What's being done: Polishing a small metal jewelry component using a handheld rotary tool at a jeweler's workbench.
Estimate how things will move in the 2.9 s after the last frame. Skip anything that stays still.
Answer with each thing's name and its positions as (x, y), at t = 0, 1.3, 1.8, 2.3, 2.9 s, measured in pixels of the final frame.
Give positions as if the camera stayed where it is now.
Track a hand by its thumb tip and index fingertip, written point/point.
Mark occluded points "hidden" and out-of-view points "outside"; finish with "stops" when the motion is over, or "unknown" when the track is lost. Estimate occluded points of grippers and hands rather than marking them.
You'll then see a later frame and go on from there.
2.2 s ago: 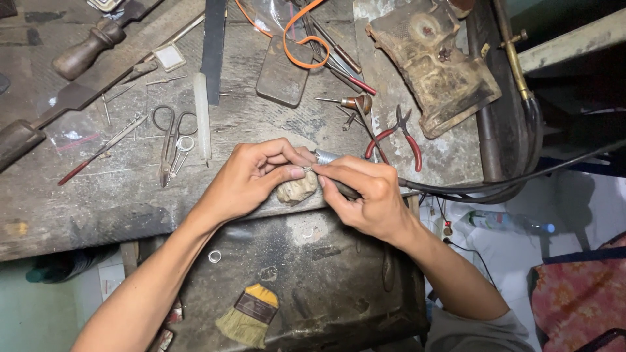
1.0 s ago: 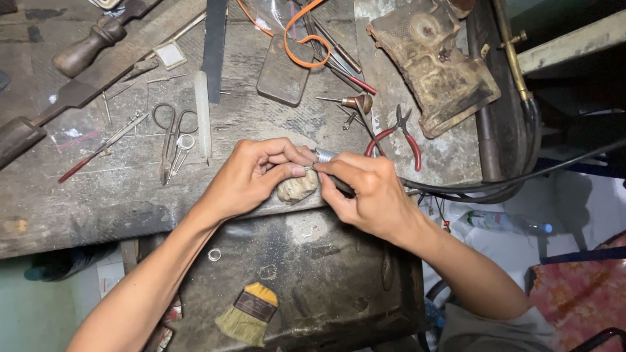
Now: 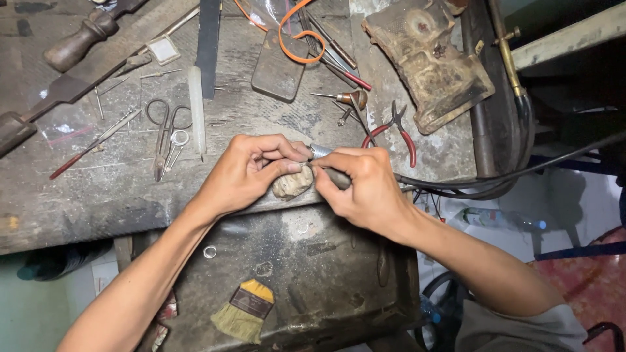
right hand: (315, 169)/(313, 173) (317, 173)/(313, 178) (317, 169)/(314, 173) (320, 166)/(317, 170) (317, 162)/(312, 160)

